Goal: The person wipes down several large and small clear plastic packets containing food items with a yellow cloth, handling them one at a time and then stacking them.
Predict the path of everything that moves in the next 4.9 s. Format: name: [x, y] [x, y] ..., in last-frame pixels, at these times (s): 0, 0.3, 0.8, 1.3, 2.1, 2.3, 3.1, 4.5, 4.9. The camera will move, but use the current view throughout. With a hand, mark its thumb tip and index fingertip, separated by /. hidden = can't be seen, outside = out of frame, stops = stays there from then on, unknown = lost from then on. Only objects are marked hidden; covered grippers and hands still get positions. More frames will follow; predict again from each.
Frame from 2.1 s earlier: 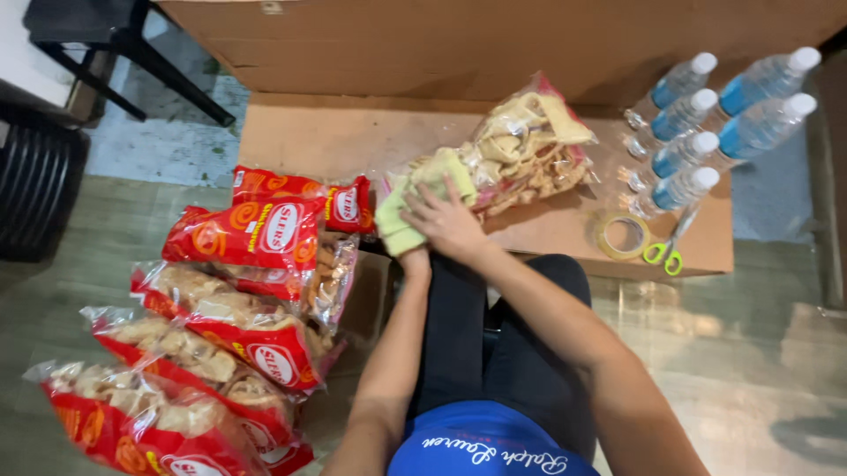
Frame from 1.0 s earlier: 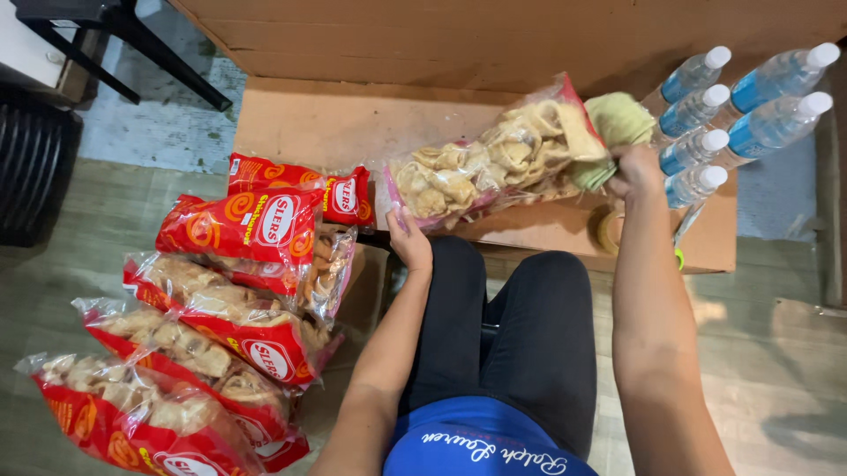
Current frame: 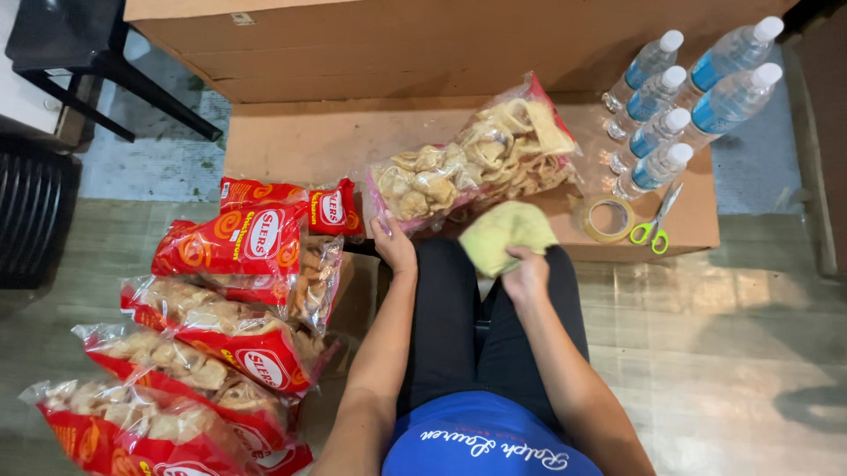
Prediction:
yellow cloth: [507, 234] [648, 173] [617, 181] [590, 216] [487, 192] [502, 196] [517, 168] [542, 145] [571, 169]
bundle of three red and clear snack packets: [474, 164] [468, 165] [478, 173] [487, 169] [488, 174] [487, 171] [486, 176] [486, 172] [477, 173]
left hand: [384, 210]/[384, 218] [376, 196]/[374, 200] [416, 189]/[403, 190] [433, 220]/[411, 180] [504, 220]/[499, 184] [506, 230]/[496, 197] [520, 235]/[505, 199] [516, 236]/[507, 190] [502, 212]/[492, 179]
right hand: [506, 249]/[524, 226] [622, 192]/[661, 175] [603, 196]/[623, 170] [578, 218]/[591, 206] [494, 196]/[463, 177] [504, 211]/[472, 193] [506, 182]/[478, 162] [537, 147]/[525, 144] [582, 187]/[576, 176]

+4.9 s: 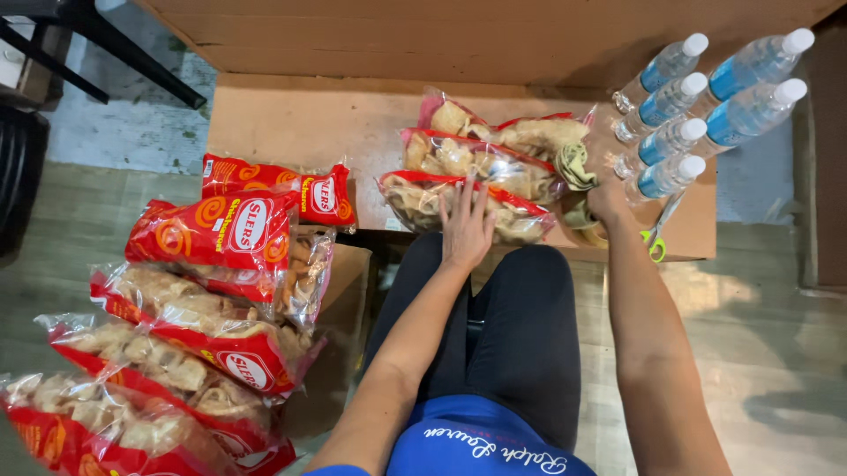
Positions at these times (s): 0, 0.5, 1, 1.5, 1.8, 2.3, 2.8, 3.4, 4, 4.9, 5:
yellow cloth: [576, 169] [570, 192] [551, 194] [554, 198] [556, 203] [609, 180] [524, 169] [538, 154] [536, 182] [505, 127] [518, 125]
left hand: [504, 213]/[495, 178] [526, 232]/[499, 180] [525, 235]/[496, 184] [525, 235]/[497, 185] [527, 235]/[496, 186] [524, 235]/[495, 186] [523, 234]/[494, 197] [525, 234]/[497, 187] stops
right hand: [585, 189]/[580, 177] [570, 213]/[569, 207] [564, 219]/[557, 194] [554, 229]/[557, 183] [544, 230]/[546, 199] [607, 192]/[620, 162] [530, 193]/[502, 163] [551, 183]/[530, 145] [551, 203]/[528, 179] [499, 132]/[481, 115] [514, 121]/[509, 122]

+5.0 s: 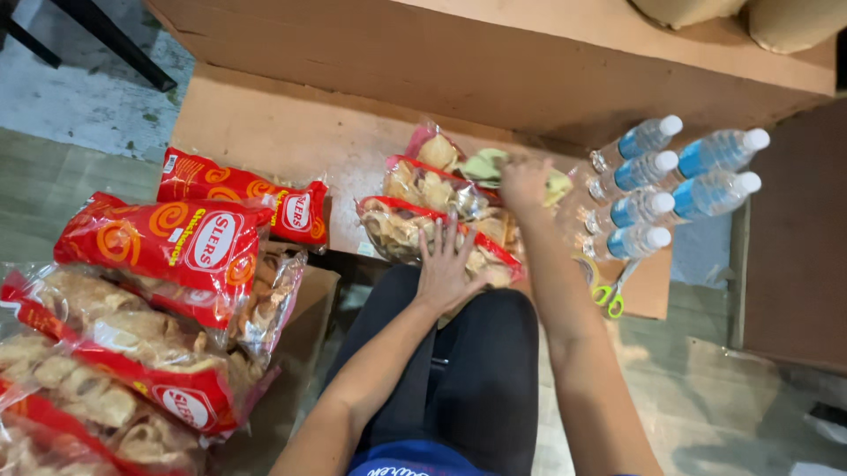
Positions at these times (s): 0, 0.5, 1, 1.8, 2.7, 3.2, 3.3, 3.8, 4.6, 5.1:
yellow cloth: [503, 172] [461, 128] [515, 159] [539, 212] [490, 267] [536, 248] [493, 259] [543, 264] [541, 247] [541, 273]
left hand: [500, 283]/[482, 228] [499, 283]/[482, 222] [502, 276]/[484, 215] [503, 284]/[487, 224] [435, 257]/[430, 222] [463, 273]/[467, 237] [470, 285]/[470, 235] [483, 299]/[485, 240] [502, 291]/[484, 240] [598, 209]/[597, 168]
right hand: [501, 167]/[495, 166] [459, 146]/[456, 139] [523, 165]/[524, 166] [541, 248]/[537, 210] [493, 285]/[469, 276] [538, 264]/[542, 243] [520, 267]/[509, 254] [567, 292]/[550, 257] [543, 289]/[546, 242] [548, 272]/[548, 256]

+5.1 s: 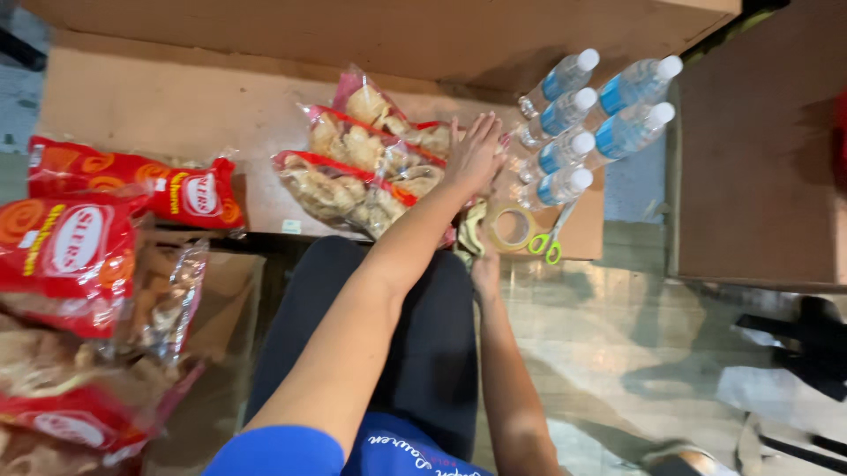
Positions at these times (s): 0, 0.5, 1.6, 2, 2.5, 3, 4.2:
yellow cloth: [471, 230] [492, 231] [380, 264] [352, 208] [367, 279] [253, 156] [404, 223]
bundle of three red and clear snack packets: [381, 159] [362, 167] [286, 237] [316, 238] [314, 233] [317, 247] [322, 240]
left hand: [518, 156]/[512, 112] [506, 147]/[497, 146] [382, 341]/[383, 343] [371, 353]/[371, 351] [371, 355]/[369, 353] [363, 355]/[360, 352] [329, 278]/[295, 260]
right hand: [479, 229]/[477, 211] [491, 246]/[496, 233] [415, 304]/[370, 275] [409, 234]/[354, 212] [393, 296]/[345, 293] [286, 158]/[248, 155] [428, 252]/[413, 223]

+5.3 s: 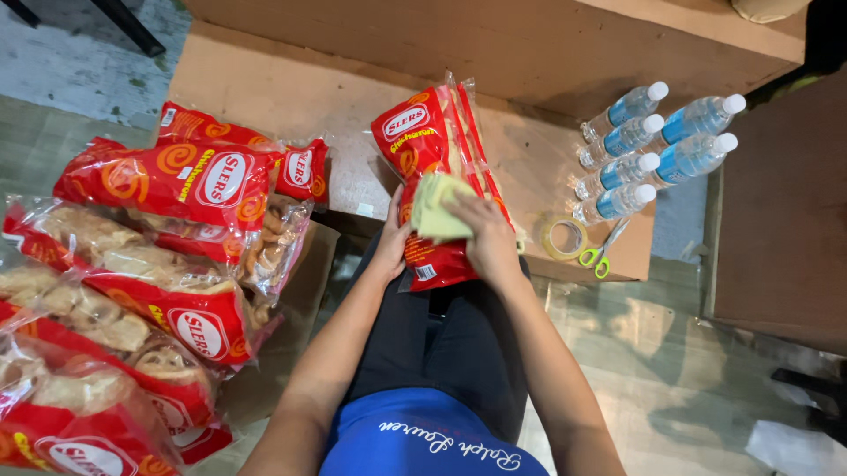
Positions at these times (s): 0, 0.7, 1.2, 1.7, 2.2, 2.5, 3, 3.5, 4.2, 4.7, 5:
yellow cloth: [443, 208] [442, 124] [502, 231] [509, 254] [487, 172] [487, 207] [468, 148] [479, 107] [528, 221] [521, 205] [510, 202]
bundle of three red and clear snack packets: [441, 182] [437, 185] [440, 184] [443, 181] [445, 182] [443, 180] [442, 180] [450, 183] [464, 174] [465, 146] [453, 143]
left hand: [429, 220]/[405, 189] [424, 214]/[408, 187] [416, 204]/[414, 189] [415, 208]/[412, 198] [431, 210]/[416, 194] [429, 212]/[413, 194] [431, 213]/[415, 188] [431, 219]/[415, 193] [433, 194]/[424, 175] [428, 152]/[417, 150] [415, 147]/[408, 131]
right hand: [482, 240]/[445, 211] [479, 150]/[442, 122] [503, 254]/[488, 238] [529, 269]/[518, 253] [495, 194]/[494, 179] [505, 233]/[490, 212] [475, 175]/[468, 148] [486, 128]/[471, 113] [524, 218]/[526, 220] [516, 207]/[520, 213] [504, 202]/[502, 191]

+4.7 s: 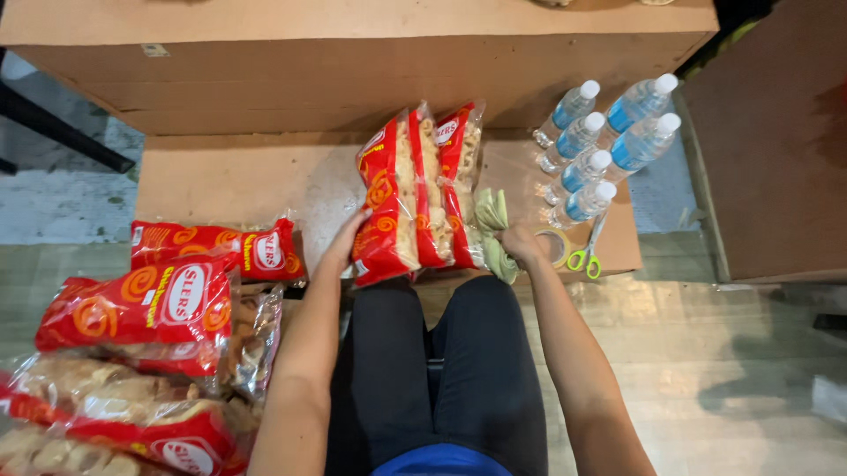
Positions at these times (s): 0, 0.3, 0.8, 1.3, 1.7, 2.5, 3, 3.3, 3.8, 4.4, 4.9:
yellow cloth: [494, 231] [481, 233] [423, 207] [462, 255] [476, 248] [480, 186] [442, 163] [469, 130] [473, 136] [449, 204] [474, 153]
bundle of three red and clear snack packets: [420, 194] [408, 194] [401, 200] stops
left hand: [383, 212]/[377, 207] [372, 208]/[363, 193] [425, 265]/[416, 246] [411, 260]/[406, 262] [441, 275]/[432, 257] [460, 287]/[451, 271] [450, 287]/[448, 280] [452, 288]/[451, 281] [454, 279]/[453, 272] [455, 292]/[452, 270] [449, 289]/[447, 276]
right hand: [488, 236]/[496, 238] [474, 235]/[471, 224] [441, 218]/[419, 197] [431, 280]/[434, 269] [495, 252]/[481, 232] [482, 235]/[480, 200] [450, 153]/[437, 142] [448, 127]/[447, 127] [438, 154]/[442, 160] [455, 240]/[445, 208] [476, 167]/[479, 136]

